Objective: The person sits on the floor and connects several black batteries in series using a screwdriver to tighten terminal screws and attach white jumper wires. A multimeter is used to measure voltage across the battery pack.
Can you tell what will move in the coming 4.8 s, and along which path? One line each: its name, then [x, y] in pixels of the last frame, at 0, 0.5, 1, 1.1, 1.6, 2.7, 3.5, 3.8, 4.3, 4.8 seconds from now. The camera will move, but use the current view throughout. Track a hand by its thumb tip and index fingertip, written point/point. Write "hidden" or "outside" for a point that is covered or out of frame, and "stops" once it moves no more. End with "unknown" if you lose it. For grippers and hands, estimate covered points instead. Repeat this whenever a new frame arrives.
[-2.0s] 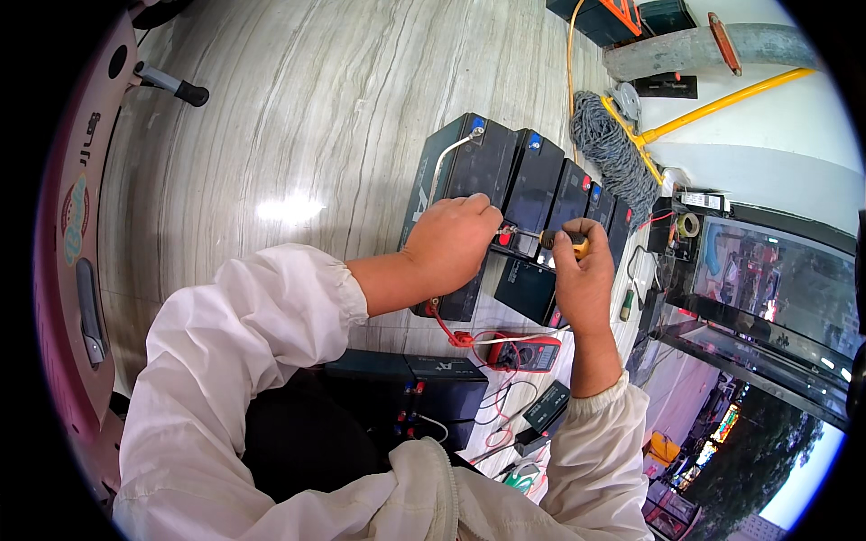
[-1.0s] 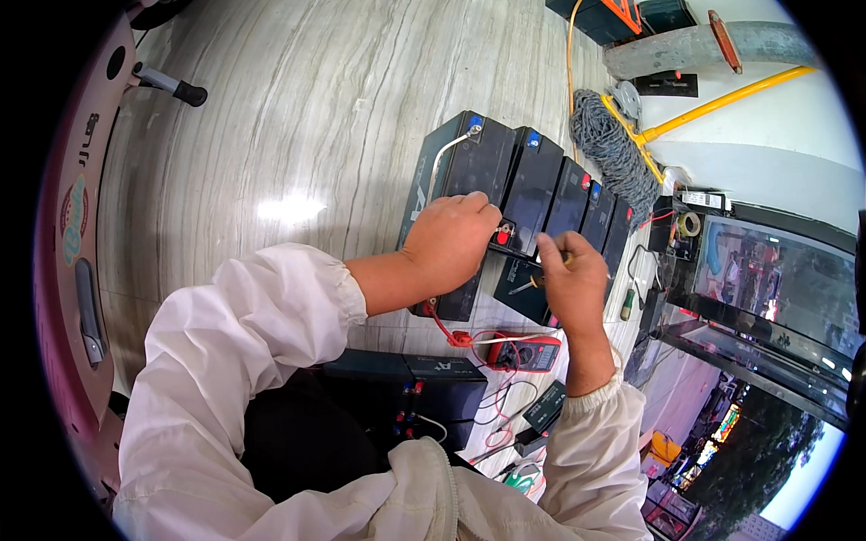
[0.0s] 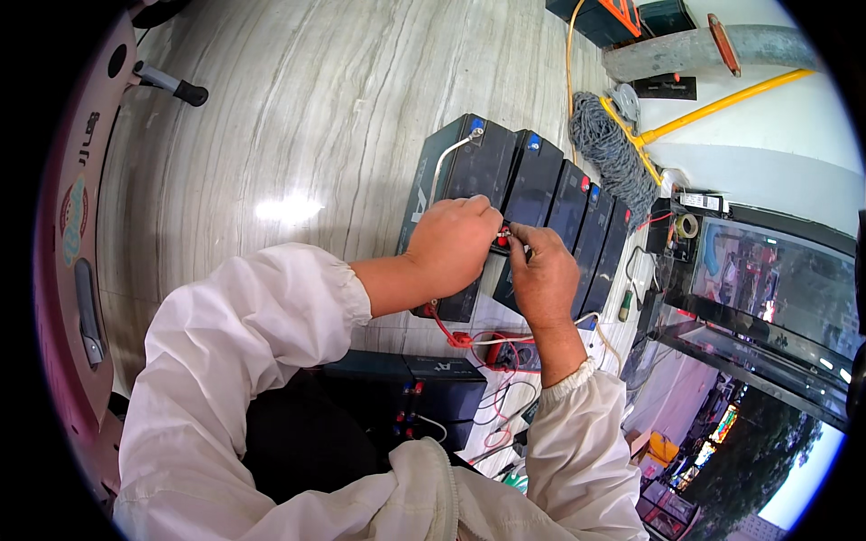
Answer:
yellow and black screwdriver: hidden hidden hidden hidden hidden [531, 308] [593, 500] [598, 513] [598, 507] [596, 459]
short white jumper wire: [437, 174] [438, 173] [435, 172] [434, 172] [434, 173] [441, 221] stops
left hand: [489, 235]/[487, 230] [485, 238]/[488, 233] [480, 240]/[488, 234] [479, 239]/[487, 235] [480, 239]/[488, 235] [481, 140]/[475, 124] [471, 132]/[466, 122] [459, 121]/[454, 115] [462, 126]/[458, 117] [478, 140]/[476, 116]
right hand: [516, 238]/[516, 230] [511, 234]/[513, 229] [509, 233]/[518, 237] [507, 231]/[517, 236] [503, 224]/[519, 240] [539, 239]/[540, 268] [634, 462]/[614, 474] [640, 481]/[621, 487] [640, 474]/[620, 482] [622, 461]/[618, 444]

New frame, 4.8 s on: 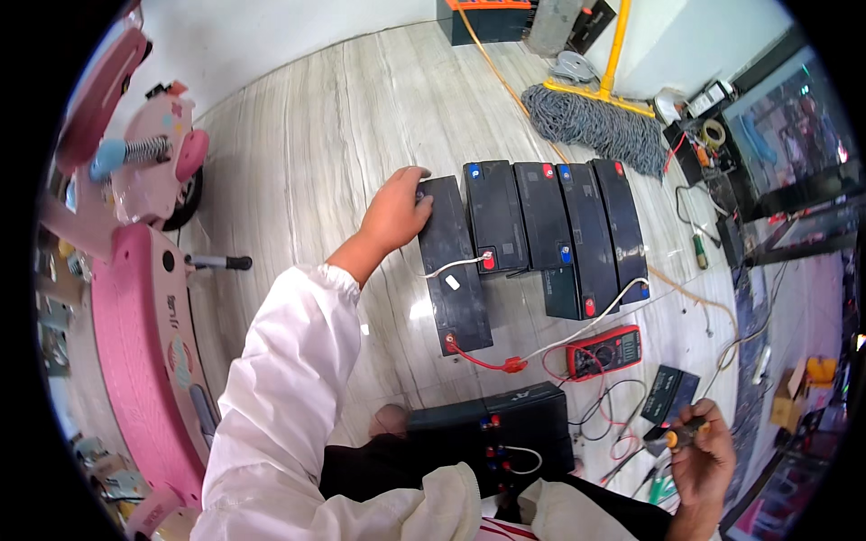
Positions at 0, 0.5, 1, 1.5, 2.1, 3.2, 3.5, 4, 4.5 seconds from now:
yellow and black screwdriver: [675, 437] [568, 285] [516, 255] [515, 248] [510, 253] [501, 254] [516, 250] [509, 245] [504, 245]
left hand: [436, 199]/[427, 182] [456, 224]/[438, 179] [468, 223]/[454, 176] stops
right hand: [705, 429]/[701, 410] [575, 276]/[586, 273] [516, 254]/[522, 240] [514, 246]/[519, 233] [514, 259]/[508, 240] [506, 260]/[499, 236] [511, 255]/[523, 232] [503, 246]/[517, 228] [495, 243]/[506, 222]

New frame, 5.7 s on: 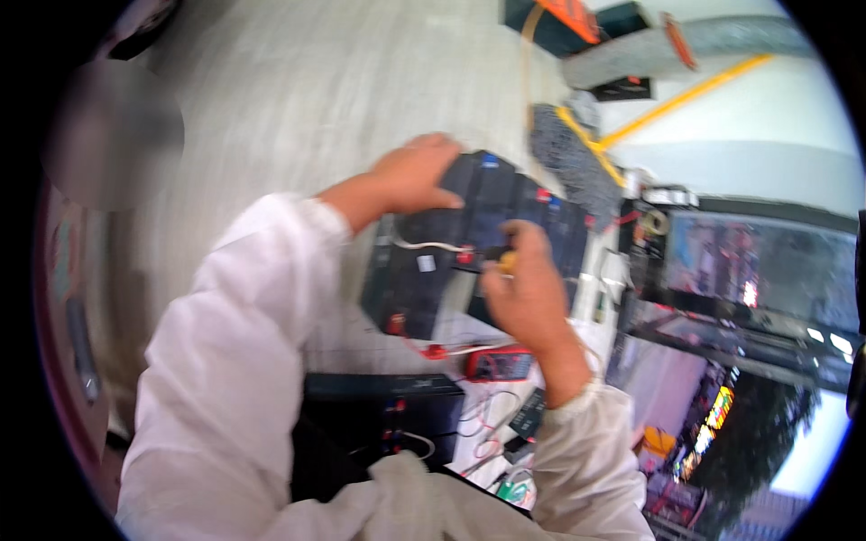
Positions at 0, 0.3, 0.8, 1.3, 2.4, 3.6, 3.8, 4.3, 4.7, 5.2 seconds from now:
yellow and black screwdriver: [499, 258] [500, 247] [499, 252] [491, 255] [505, 253] [494, 256] [504, 252] [503, 252] [521, 241] [485, 157]
left hand: [451, 203]/[458, 150] [446, 201]/[458, 147] [441, 200]/[456, 147] [442, 201]/[457, 148] [453, 203]/[460, 149] [453, 201]/[461, 149] [453, 200]/[461, 149] [447, 189]/[452, 136] [448, 184]/[451, 143] [438, 159]/[449, 142]
right hand: [492, 263]/[507, 229] [483, 244]/[508, 243] [485, 248]/[515, 252] [478, 251]/[512, 247] [506, 241]/[524, 249] [482, 257]/[498, 245] [485, 251]/[503, 242] [487, 241]/[507, 245] [501, 227]/[521, 230] [482, 169]/[498, 145]

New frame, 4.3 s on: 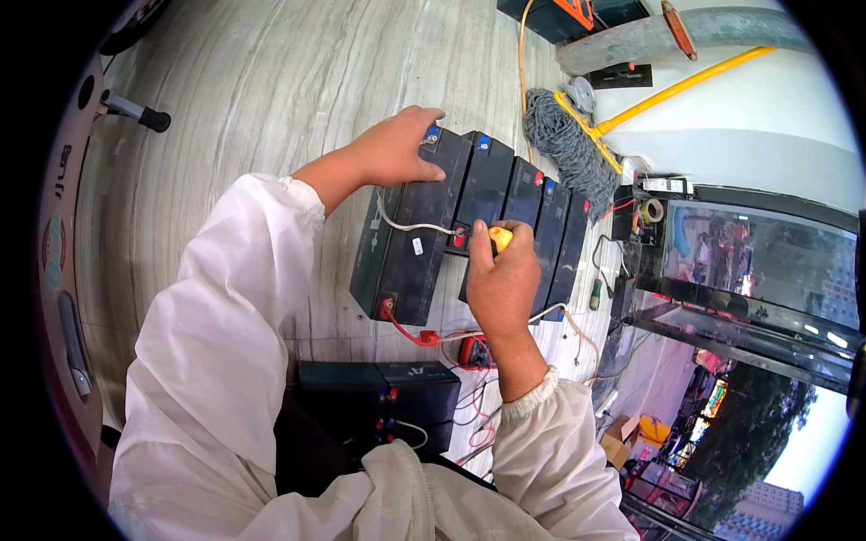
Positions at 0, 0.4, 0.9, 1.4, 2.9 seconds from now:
yellow and black screwdriver: [494, 237] [512, 225] [475, 140] [459, 136] [468, 121]
left hand: [437, 174]/[442, 120] [438, 168]/[442, 127] [428, 143]/[440, 126] [428, 145]/[441, 126] [465, 141]/[478, 105]
right hand: [477, 225]/[497, 230] [492, 210]/[513, 214] [472, 151]/[489, 127] [468, 151]/[461, 118] [513, 172]/[518, 162]

